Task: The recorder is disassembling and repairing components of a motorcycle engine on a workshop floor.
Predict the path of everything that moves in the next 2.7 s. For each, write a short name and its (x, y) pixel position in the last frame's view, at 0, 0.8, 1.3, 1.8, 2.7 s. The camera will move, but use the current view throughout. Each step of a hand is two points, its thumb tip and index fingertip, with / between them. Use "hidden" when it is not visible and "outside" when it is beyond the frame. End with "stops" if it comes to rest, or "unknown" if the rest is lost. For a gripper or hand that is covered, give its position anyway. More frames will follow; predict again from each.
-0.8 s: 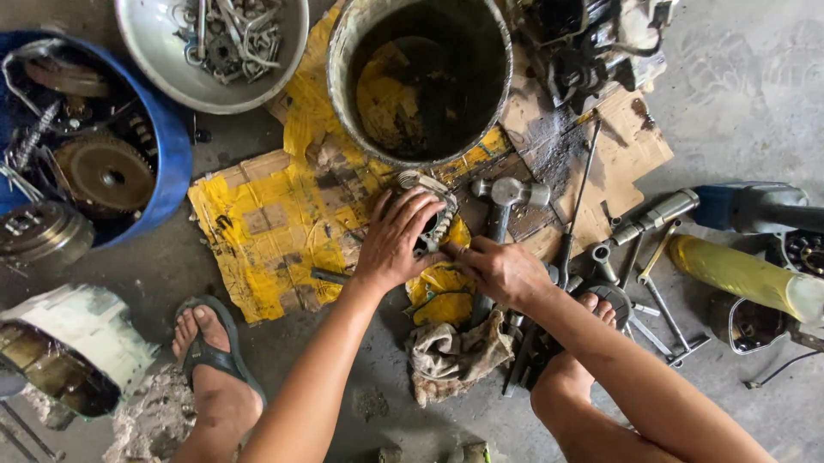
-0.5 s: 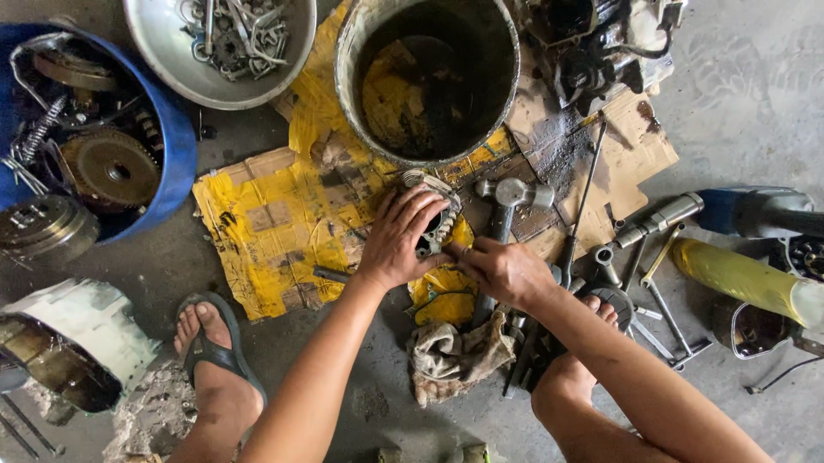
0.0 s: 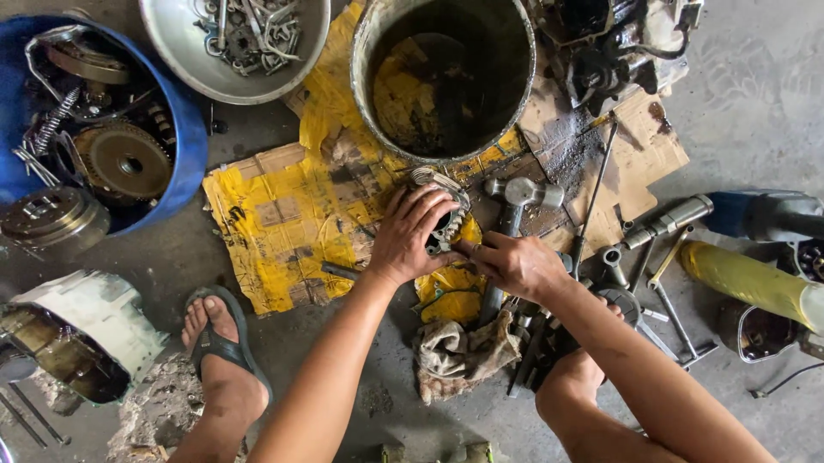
right hand: (476, 264)/(477, 262) (478, 259)/(470, 254) (472, 266)/(459, 249) (476, 268)/(459, 247) (473, 265)/(464, 254)

